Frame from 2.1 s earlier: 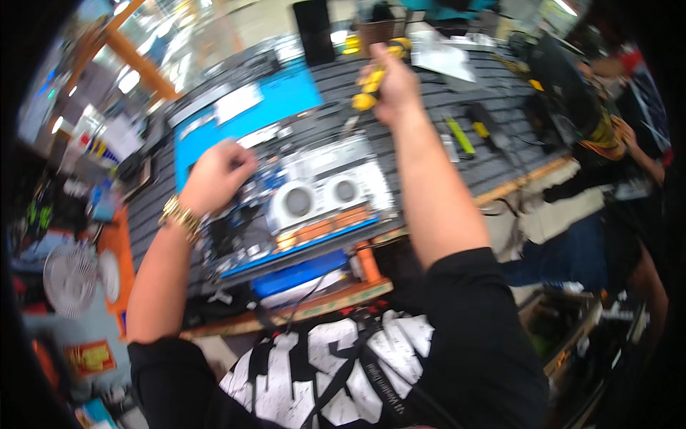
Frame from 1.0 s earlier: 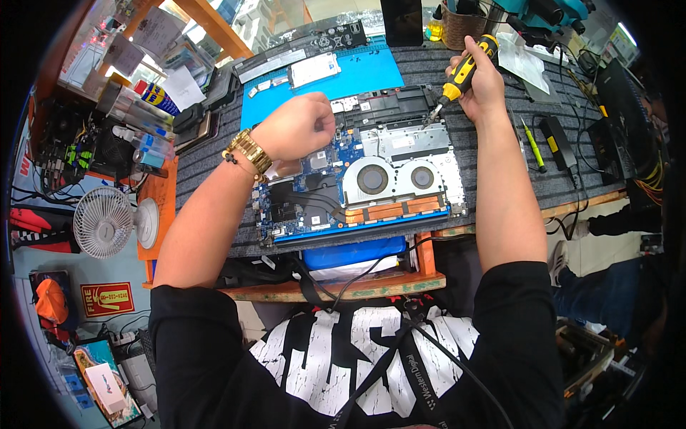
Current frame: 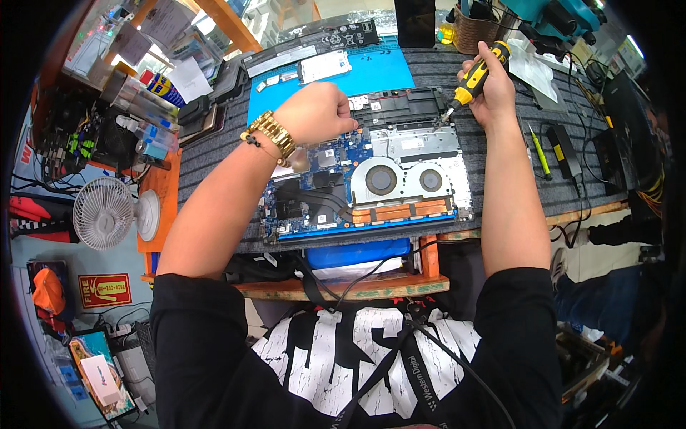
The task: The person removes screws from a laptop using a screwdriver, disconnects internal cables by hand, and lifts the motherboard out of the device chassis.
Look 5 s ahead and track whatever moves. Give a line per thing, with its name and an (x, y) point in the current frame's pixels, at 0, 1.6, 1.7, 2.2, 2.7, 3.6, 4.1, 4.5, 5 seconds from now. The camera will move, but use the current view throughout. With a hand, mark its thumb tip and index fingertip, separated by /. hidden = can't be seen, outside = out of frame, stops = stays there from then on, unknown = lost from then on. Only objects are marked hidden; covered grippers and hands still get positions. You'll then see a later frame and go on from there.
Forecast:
yellow and black electric screwdriver: (473, 80) (473, 79) (474, 79) (474, 80) (478, 79) (480, 78) (486, 78) (490, 78) (502, 91)
thin black antenna cable: (367, 133) (360, 132) (360, 132) (352, 121) (382, 147) (390, 144) hidden hidden hidden
left hand: (354, 126)/(338, 124) (346, 125)/(336, 124) (347, 124)/(337, 123) (342, 110)/(333, 112) (344, 142)/(372, 149) (358, 134)/(374, 148) (347, 126)/(367, 128) (236, 203)/(242, 192) (287, 255)/(262, 220)
right hand: (480, 45)/(476, 57) (479, 45)/(476, 58) (479, 45)/(476, 58) (481, 44)/(477, 59) (483, 44)/(480, 59) (485, 43)/(482, 57) (489, 44)/(485, 58) (494, 45)/(487, 58) (504, 48)/(497, 64)

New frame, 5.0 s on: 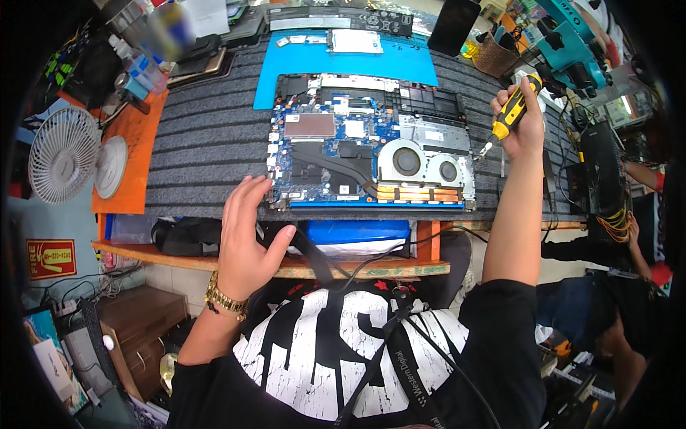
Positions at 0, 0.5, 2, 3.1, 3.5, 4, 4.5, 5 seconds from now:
yellow and black electric screwdriver: (511, 112) (516, 113) (490, 127) (490, 123) (507, 124) (522, 133) (500, 151) (496, 134)
left hand: (288, 226)/(267, 183) (285, 231)/(259, 181) (280, 230)/(260, 181) (271, 53)/(272, 26) (334, 94)/(332, 80) (391, 161)/(387, 154) (382, 56)/(372, 54) (394, 36)/(387, 34)
right hand: (525, 80)/(513, 90) (540, 88)/(522, 91) (441, 129)/(469, 105) (464, 104)/(480, 98) (508, 101)/(517, 94) (566, 114)/(544, 109) (492, 136)/(498, 131) (486, 136)/(500, 125)

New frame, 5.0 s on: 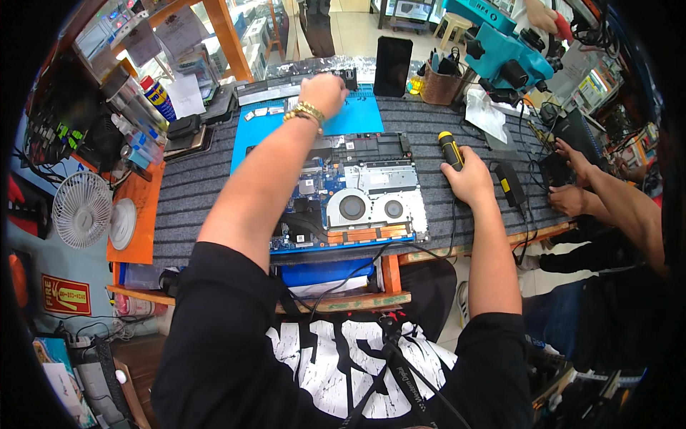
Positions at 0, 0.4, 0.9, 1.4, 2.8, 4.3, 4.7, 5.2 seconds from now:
thin black antenna cable: hidden hidden (358, 170) (360, 182) (361, 192) (368, 195) (375, 193) (378, 190)
left hand: (345, 91)/(340, 91) (271, 117)/(267, 112) (278, 185)/(277, 175) (347, 273)/(352, 236) (343, 271)/(351, 235) (336, 276)/(349, 238) stops
right hand: (445, 165)/(460, 151) (451, 161)/(466, 146) (364, 168)/(364, 159) (362, 175)/(363, 172) (366, 188)/(363, 186) (370, 190)/(370, 190) (388, 193)/(388, 190) (392, 186)/(390, 183)

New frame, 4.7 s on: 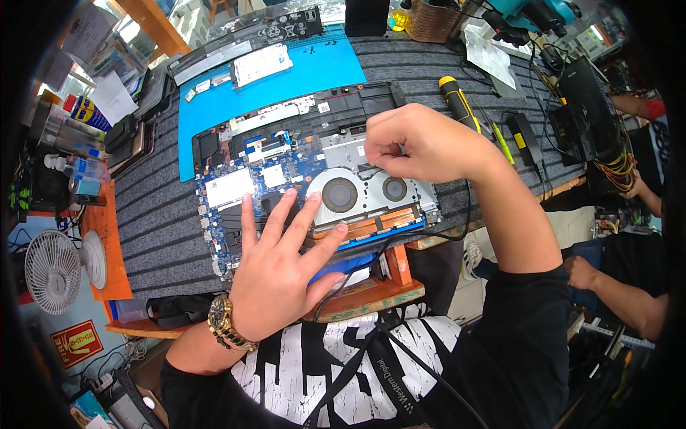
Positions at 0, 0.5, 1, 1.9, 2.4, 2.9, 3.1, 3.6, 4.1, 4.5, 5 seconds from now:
thin black antenna cable: (367, 167) (368, 161) (359, 174) (366, 171) (371, 167) (407, 142) (431, 164) (459, 189) (459, 223) (464, 205) (483, 219)
right hand: (384, 165)/(384, 162) (387, 154)/(384, 149) (364, 167)/(368, 162) (377, 174)/(379, 170) (386, 159)/(389, 154) (428, 134)/(433, 129) (452, 155)/(462, 153) (487, 184)/(492, 181) (489, 229)/(499, 223) (498, 198)/(503, 194) (522, 232)/(531, 226)

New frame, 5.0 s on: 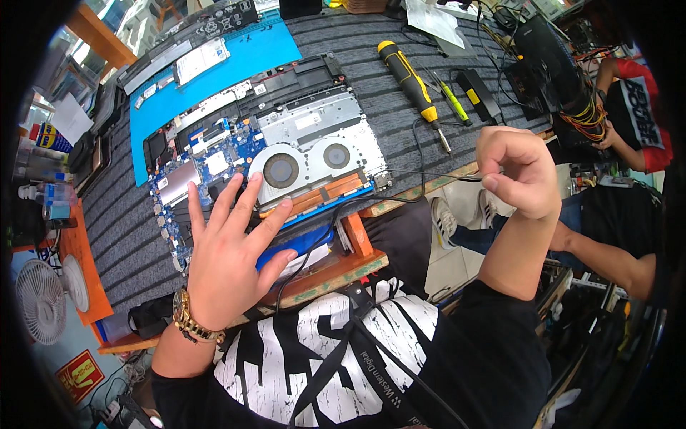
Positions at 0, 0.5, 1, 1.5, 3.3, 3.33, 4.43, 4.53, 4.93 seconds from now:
left hand: (285, 254)/(286, 205) (212, 208)/(197, 173) (139, 190)/(133, 176) (147, 193)/(140, 179) (144, 189)/(148, 180) stops
right hand: (483, 183)/(492, 177) (513, 117)/(519, 85) (356, 200)/(327, 123) (343, 185)/(325, 124) (286, 99)/(274, 108) (285, 99)/(274, 108) (341, 163)/(341, 129) (337, 160)/(344, 129) (339, 154)/(348, 133)

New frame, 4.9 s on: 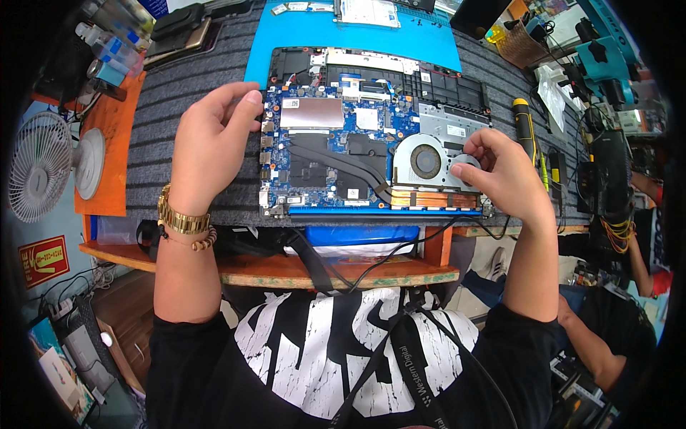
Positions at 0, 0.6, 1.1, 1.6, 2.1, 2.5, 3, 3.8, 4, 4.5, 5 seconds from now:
yellow and black electric screwdriver: (525, 131) (525, 131) (525, 131) (525, 131) (525, 131) (526, 133) (619, 75) outside (506, 2) (586, 126) (524, 124)
left hand: (255, 94)/(257, 88) (245, 90)/(250, 88) (235, 101)/(239, 90) (267, 202)/(247, 153) (296, 235)/(254, 159) (269, 199)/(253, 165) (257, 80)/(263, 68) (267, 90)/(278, 83) (266, 91)/(276, 83) (253, 84)/(255, 71) (207, 225)/(205, 209)
right hand: (459, 170)/(472, 157) (467, 181)/(476, 156) (485, 192)/(504, 154) (480, 197)/(497, 171) (523, 180)/(530, 158) (523, 137)/(534, 134) unknown

